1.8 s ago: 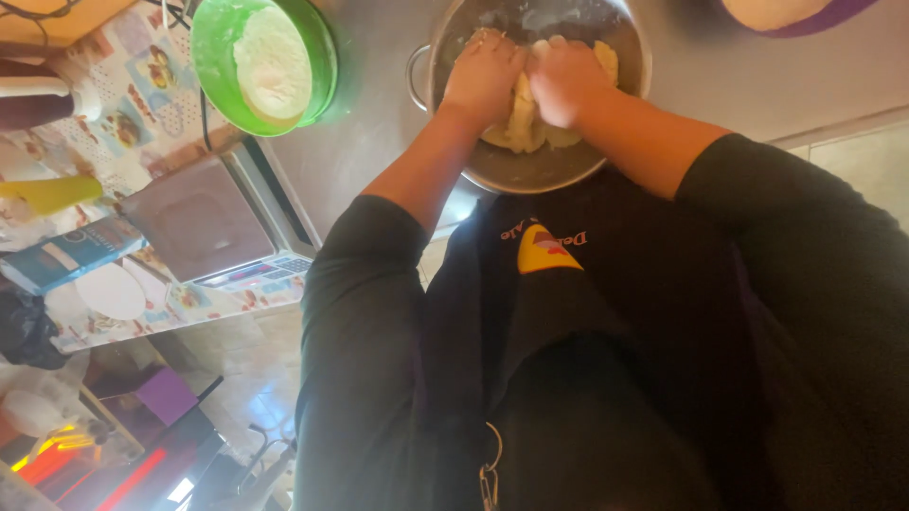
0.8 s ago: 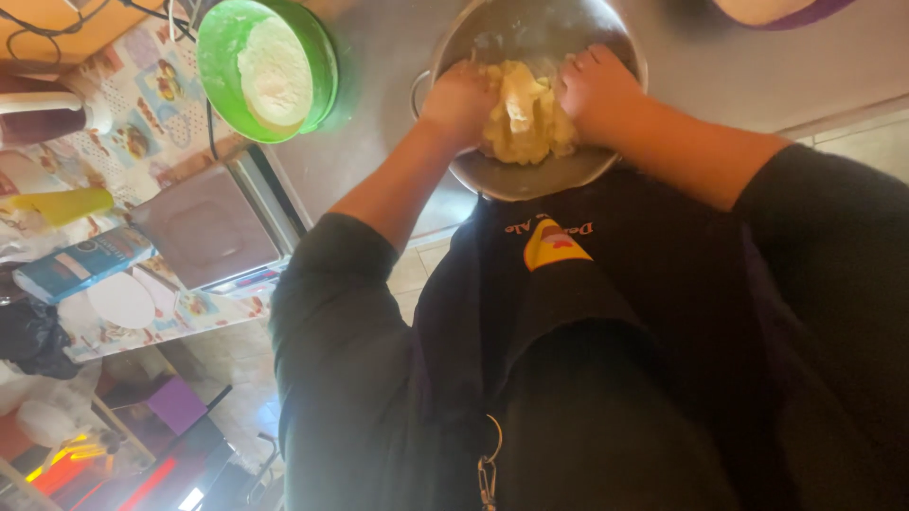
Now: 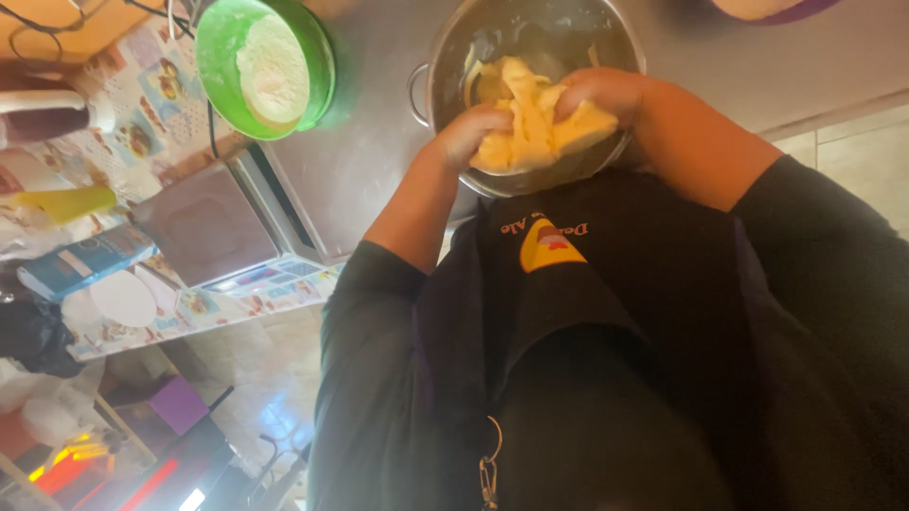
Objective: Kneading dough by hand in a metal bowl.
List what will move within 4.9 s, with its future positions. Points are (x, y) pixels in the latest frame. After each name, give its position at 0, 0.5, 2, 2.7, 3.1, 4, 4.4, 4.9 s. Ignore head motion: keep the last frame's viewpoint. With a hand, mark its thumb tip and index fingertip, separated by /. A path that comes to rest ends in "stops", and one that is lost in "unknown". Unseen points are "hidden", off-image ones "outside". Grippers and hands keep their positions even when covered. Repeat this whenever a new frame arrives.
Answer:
yellow dough: (537, 121) (521, 58) (538, 96) (537, 97) (533, 104) (538, 131) (542, 137) (534, 100)
left hand: (502, 124)/(514, 122) (494, 114)/(489, 67) (524, 138)/(533, 40) (519, 151)/(534, 77) (518, 47)/(518, 42) (511, 151)/(501, 125) (538, 163)/(516, 154) (515, 110)/(516, 99)
right hand: (567, 113)/(555, 116) (574, 85)/(542, 20) (574, 121)/(550, 32) (549, 148)/(561, 70) (560, 57)/(563, 55) (574, 124)/(584, 119) (570, 152)/(585, 143) (568, 105)/(559, 102)

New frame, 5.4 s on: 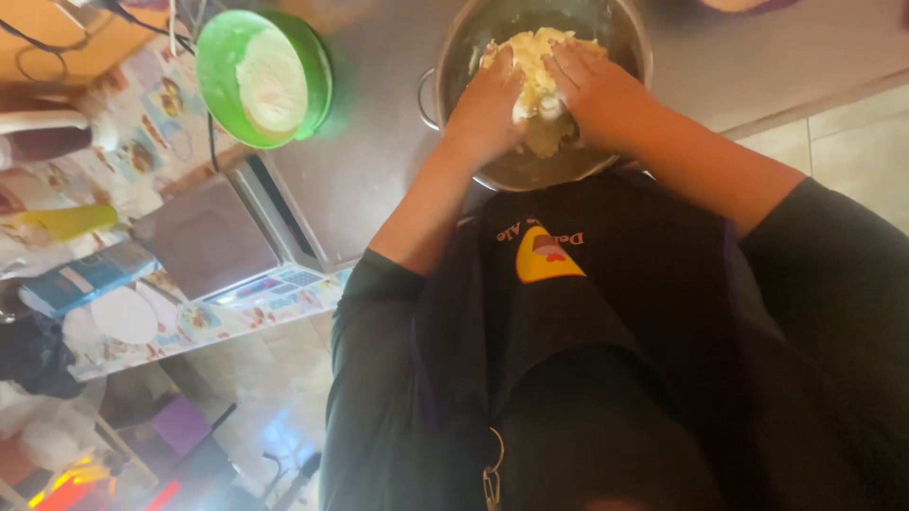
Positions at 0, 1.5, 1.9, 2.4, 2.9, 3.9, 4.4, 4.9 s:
yellow dough: (538, 80) (541, 106) (533, 105) (536, 113) (543, 125) (543, 115) (540, 110) (546, 132)
left hand: (516, 122)/(519, 70) (538, 176)/(530, 123) (533, 146)/(519, 135) (525, 69)/(525, 62) (529, 76)/(525, 75) (535, 109)/(526, 67) (533, 110)/(547, 40) (507, 164)/(493, 149)
right hand: (578, 127)/(548, 58) (585, 150)/(556, 116) (561, 136)/(555, 120) (551, 57)/(551, 51) (550, 82)/(557, 78) (562, 93)/(563, 82) (560, 134)/(551, 51) (603, 155)/(616, 152)

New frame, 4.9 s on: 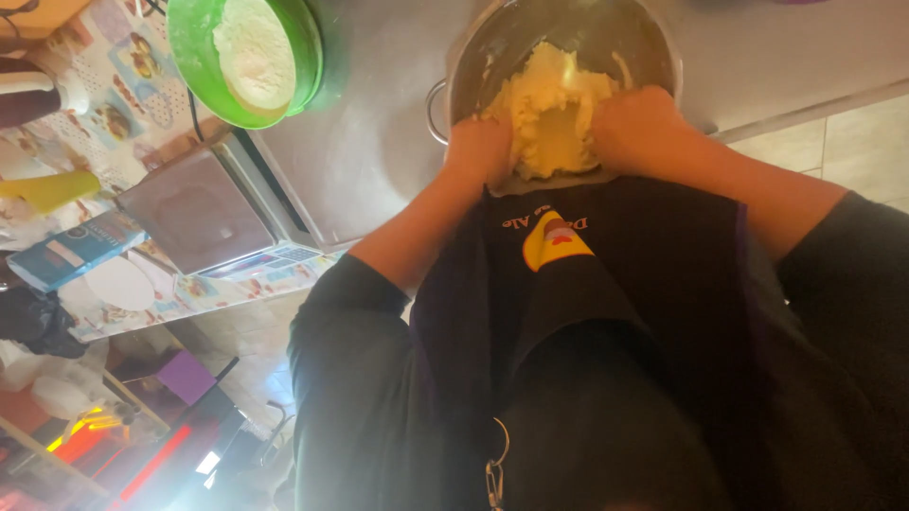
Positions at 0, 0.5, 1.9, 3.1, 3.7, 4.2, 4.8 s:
yellow dough: (550, 114) (544, 100) (533, 65) (536, 83) (528, 75) (527, 80) (525, 89)
left hand: (508, 147)/(494, 131) (545, 103)/(528, 125) (541, 155)/(509, 127) (540, 166)/(532, 104) (533, 142)/(527, 109) (525, 96)/(509, 37) (512, 111)/(508, 32)
right hand: (609, 139)/(622, 135) (556, 104)/(558, 113) (575, 110)/(559, 83) (573, 140)/(543, 98) (567, 126)/(569, 97) (545, 83)/(532, 23) (540, 134)/(543, 55)

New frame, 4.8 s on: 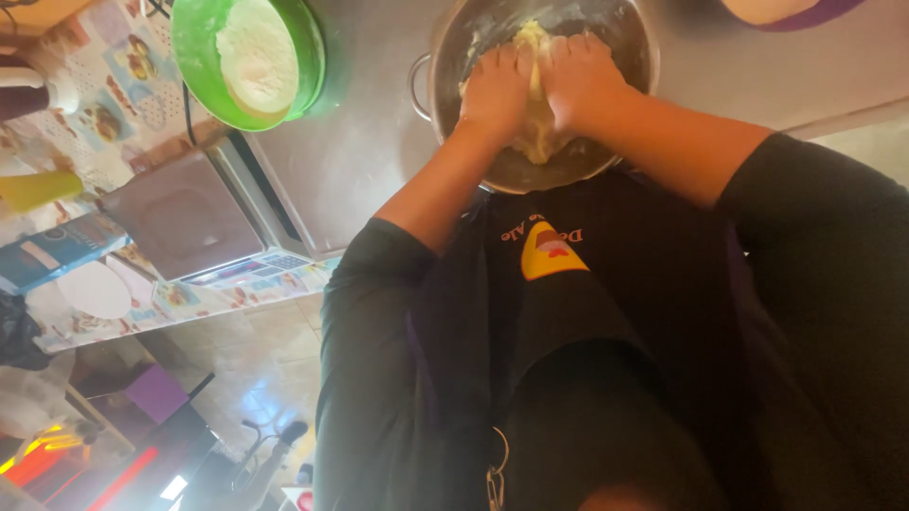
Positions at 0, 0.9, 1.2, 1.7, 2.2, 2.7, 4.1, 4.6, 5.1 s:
left hand: (521, 121)/(521, 43) (523, 47)/(517, 34) (531, 79)/(554, 24) (502, 130)/(499, 97) (535, 146)/(513, 140) (520, 120)/(528, 121) (538, 115)/(535, 84) (548, 165)/(532, 99) (493, 100)/(488, 85)
right hand: (549, 144)/(556, 67) (558, 41)/(562, 43) (567, 79)/(563, 55) (597, 120)/(605, 114) (558, 151)/(590, 139) (567, 123)/(546, 115) (573, 112)/(552, 55) (575, 112)/(571, 104) (570, 109)/(583, 92)

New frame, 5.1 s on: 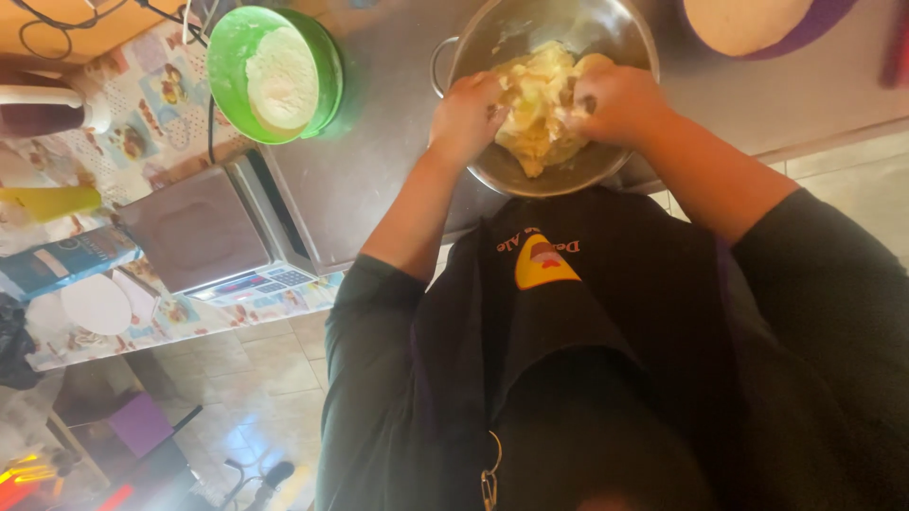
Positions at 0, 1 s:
yellow dough: (540, 104) (551, 121)
left hand: (500, 112)/(495, 98) (534, 96)/(536, 68)
right hand: (573, 122)/(585, 107) (573, 90)/(576, 76)

